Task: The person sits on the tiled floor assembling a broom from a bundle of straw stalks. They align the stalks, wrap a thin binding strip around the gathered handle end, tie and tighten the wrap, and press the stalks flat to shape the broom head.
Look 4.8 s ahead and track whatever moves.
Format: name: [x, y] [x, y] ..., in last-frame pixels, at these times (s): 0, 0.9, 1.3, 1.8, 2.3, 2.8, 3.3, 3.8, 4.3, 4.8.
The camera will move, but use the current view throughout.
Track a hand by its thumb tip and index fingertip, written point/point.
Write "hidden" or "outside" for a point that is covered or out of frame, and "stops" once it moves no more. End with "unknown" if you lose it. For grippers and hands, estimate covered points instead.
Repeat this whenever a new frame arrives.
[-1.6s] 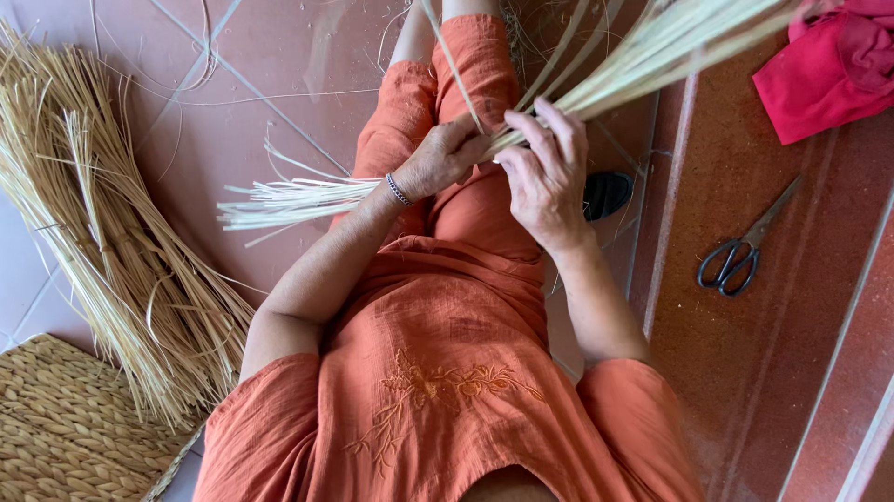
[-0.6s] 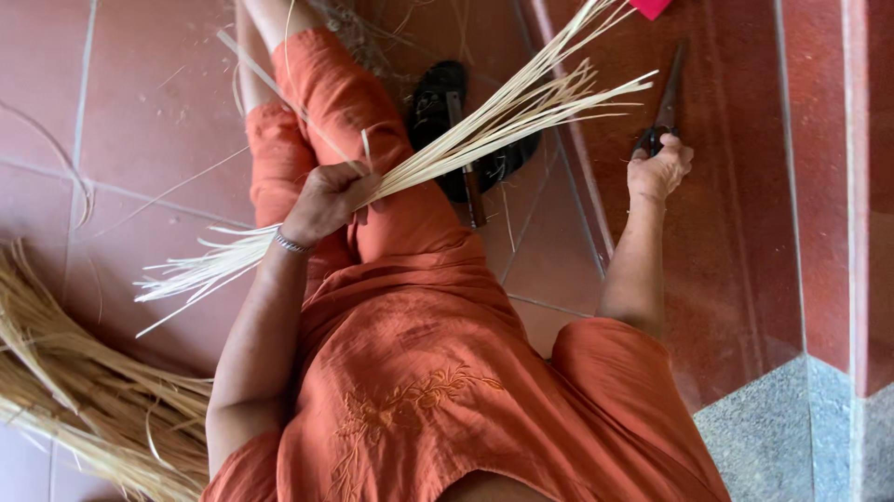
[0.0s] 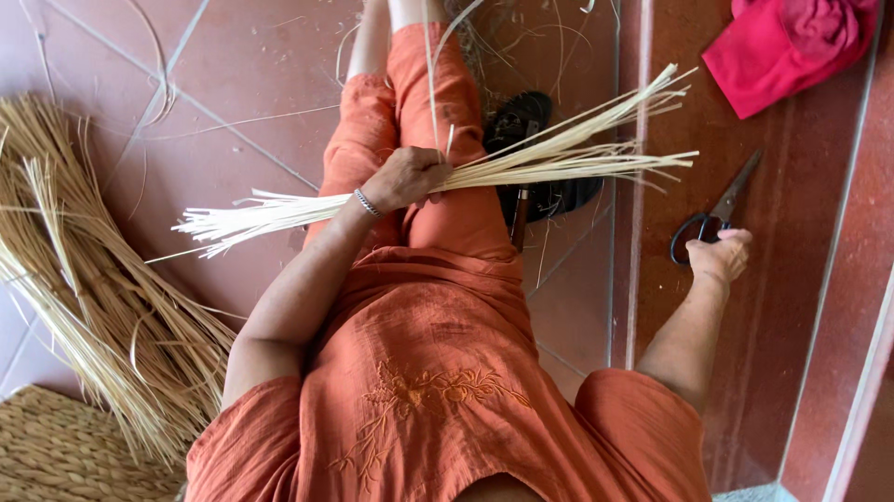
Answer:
thin straw bundle: [436, 180] [418, 177] [417, 168] [392, 166] [335, 160] [344, 147] [262, 70] [190, 105] [155, 159] [178, 163]
black-handled scissors: [717, 218] [496, 139] [530, 125] [690, 210] [675, 209] [639, 195] stops
left hand: [448, 167]/[446, 183] [444, 159]/[435, 165] [441, 150]/[442, 151] [399, 143]/[409, 141] [341, 130]/[349, 132] [341, 119]/[340, 114] [254, 42]/[241, 51] [164, 111]/[155, 103] [155, 147]/[136, 136] [191, 184]/[189, 180]
right hand: [690, 241]/[727, 232] [493, 193]/[515, 123] [526, 152]/[534, 144] [673, 207]/[699, 210] [655, 214]/[679, 209] [348, 150]/[339, 106] [245, 73]/[230, 50] [198, 102]/[189, 80] [130, 161]/[124, 126] [156, 163]/[154, 147]

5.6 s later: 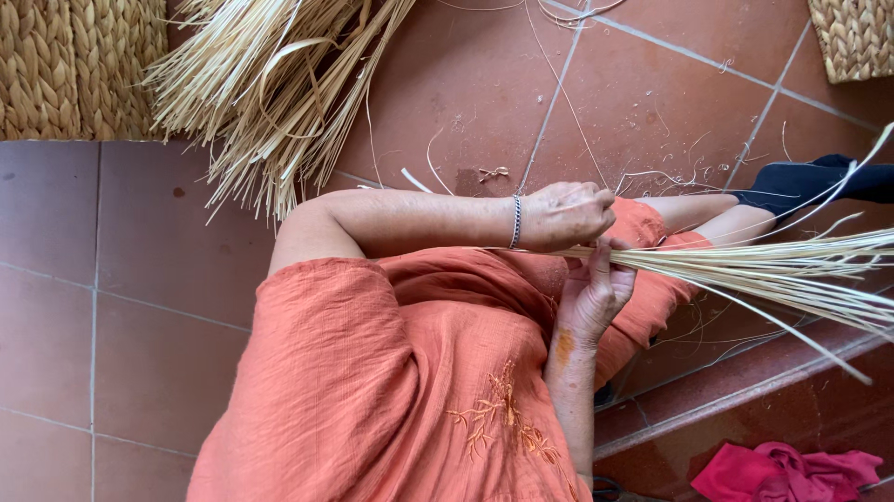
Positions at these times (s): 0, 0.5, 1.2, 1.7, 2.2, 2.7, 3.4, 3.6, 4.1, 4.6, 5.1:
thin straw bundle: [603, 255] [602, 253] [595, 251] [601, 268] [614, 280] [629, 286] [645, 262] [646, 227] [598, 221] [581, 224] [582, 223]
tied straw bundle: hidden hidden hidden hidden hidden hidden hidden hidden [336, 26] [340, 10] [422, 68]
left hand: [591, 239]/[594, 222] [607, 238]/[600, 225] [598, 234]/[591, 218] [583, 270]/[584, 263] [606, 273]/[599, 255] [622, 275]/[610, 263] [506, 277]/[507, 261] [483, 254]/[482, 240] [348, 65]/outside [312, 74]/[305, 56] [387, 161]/[388, 127]
right hand: [607, 251]/[616, 242] [604, 252]/[611, 239] [601, 252]/[607, 237] [603, 266]/[609, 250] [622, 282]/[625, 260] [627, 291]/[634, 270] [696, 260]/[687, 249] [680, 238]/[672, 214] [580, 227]/[586, 216] [567, 228]/[572, 215] [570, 227]/[576, 214]

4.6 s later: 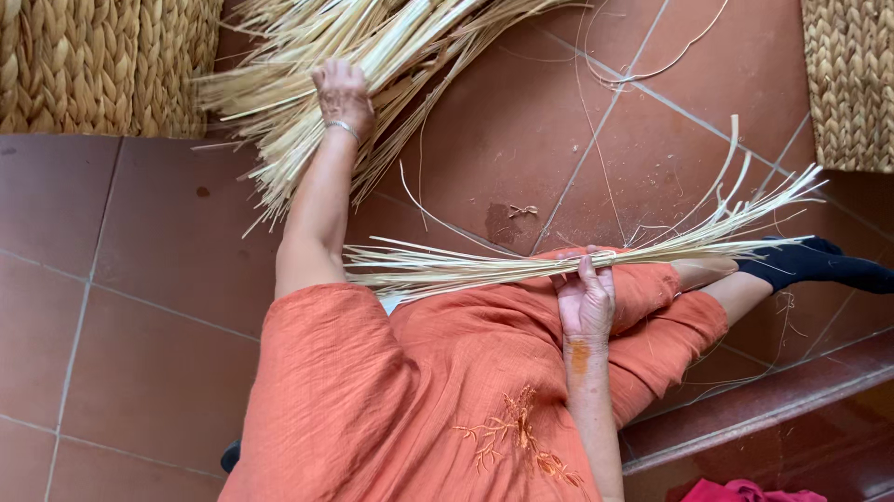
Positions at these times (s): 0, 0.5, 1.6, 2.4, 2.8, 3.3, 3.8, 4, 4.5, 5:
thin straw bundle: [601, 259] [601, 258] [601, 253] [604, 245] [604, 246] [601, 250] [602, 251] [602, 252] [602, 251] [603, 239]
thick tied straw bundle: hidden hidden hidden hidden hidden hidden [453, 111] [456, 108] [459, 84] [418, 38]
tied straw bundle: [398, 35] [465, 98] [484, 95] [484, 95] [484, 95] [484, 95] hidden hidden hidden hidden
left hand: [358, 88]/[356, 70] [416, 177]/[423, 146] [426, 114]/[429, 97] [449, 119]/[441, 125] [384, 67]/[362, 9] [374, 36]/[370, 33] [427, 157]/[433, 145] [444, 161]/[422, 146] [459, 97]/[446, 88] [434, 52]/[421, 47]
right hand: [588, 261]/[592, 250] [590, 261]/[595, 249] [588, 254]/[592, 241] [592, 245]/[597, 233] [592, 248]/[598, 235] [590, 250]/[596, 238] [591, 253]/[596, 241] [590, 254]/[597, 242] [586, 252]/[592, 242] [586, 241]/[592, 231]

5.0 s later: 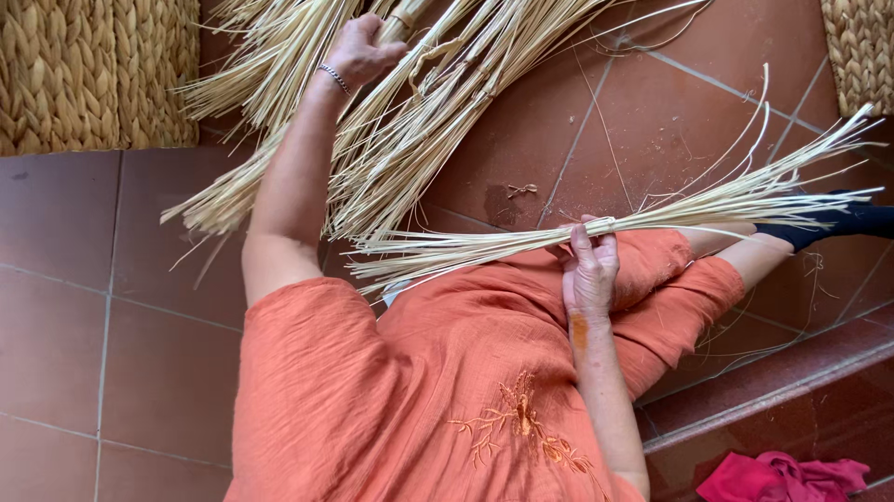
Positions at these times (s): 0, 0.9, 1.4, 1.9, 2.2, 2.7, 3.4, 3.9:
thin straw bundle: [598, 226] [536, 130] hidden hidden hidden hidden hidden hidden
thick tied straw bundle: [388, 33] [144, 82] [573, 155] [672, 271] [681, 290] [702, 321] [648, 313] [663, 336]
left hand: [406, 47]/[393, 43] outside/[221, 2] [565, 151]/[554, 166] [552, 268]/[579, 219] [557, 242]/[565, 206] [585, 256]/[582, 245] [585, 270]/[634, 231] [688, 366]/[661, 354]
right hand: [579, 229]/[587, 218] [527, 154]/[536, 123] [638, 209]/[625, 169] [748, 302]/[735, 293] [760, 338]/[746, 331] [773, 390]/[761, 375] [734, 398]/[726, 388] [713, 397]/[714, 388]

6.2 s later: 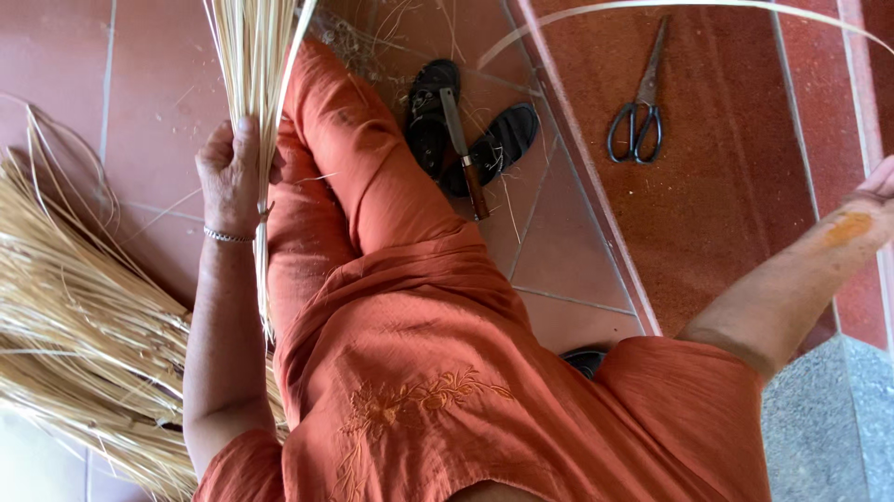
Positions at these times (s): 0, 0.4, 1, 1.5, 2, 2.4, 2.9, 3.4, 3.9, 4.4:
thick tied straw bundle: [260, 195] [283, 190] [289, 197] [302, 200] [305, 185] [302, 188] [294, 208] [276, 219] [276, 207] [298, 182]
single long straw strip: hidden [820, 99] [707, 81] [696, 11] stops
left hand: [245, 120]/[268, 136] [303, 139]/[306, 149] [313, 141]/[318, 153] [334, 148]/[329, 158] [359, 154]/[342, 152] [360, 147]/[341, 114] outside outside outside outside

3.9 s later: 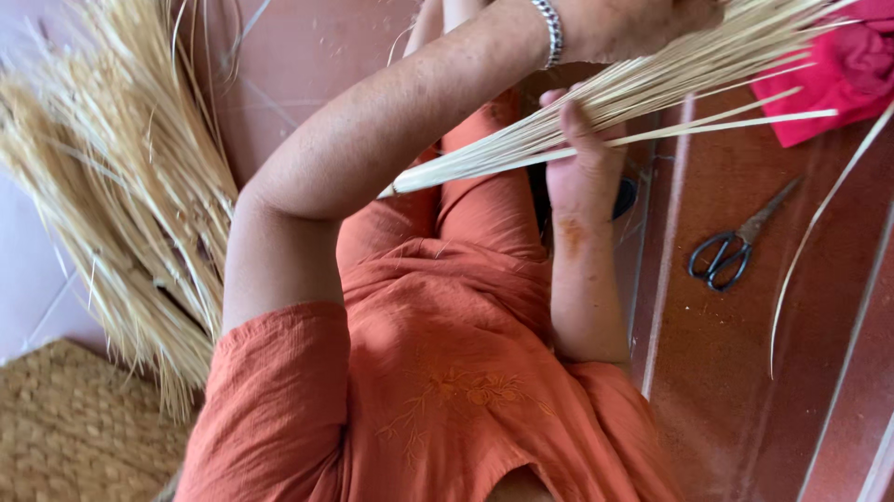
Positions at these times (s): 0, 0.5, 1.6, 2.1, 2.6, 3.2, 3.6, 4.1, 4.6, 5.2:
thick tied straw bundle: [395, 185] [408, 165] [391, 178] [391, 183] [395, 169] [517, 100] [575, 102] [617, 102] [606, 102] [589, 110]
left hand: [683, 27]/[676, 29] [601, 78]/[606, 53] [494, 134]/[503, 130] [511, 144]/[523, 132] [536, 153]/[550, 114] [364, 90]/[381, 67] [376, 74]/[380, 67] [412, 75]/[421, 64] [422, 69]/[425, 61] [425, 91]/[429, 75]
right hand: [573, 102]/[582, 83] [611, 87]/[624, 52] [582, 128]/[598, 94] [561, 136]/[573, 106] [614, 112]/[603, 91] [748, 65]/[735, 49] [835, 88]/[788, 47] [733, 94]/[720, 86] [638, 97]/[632, 121] [492, 70]/[520, 91]

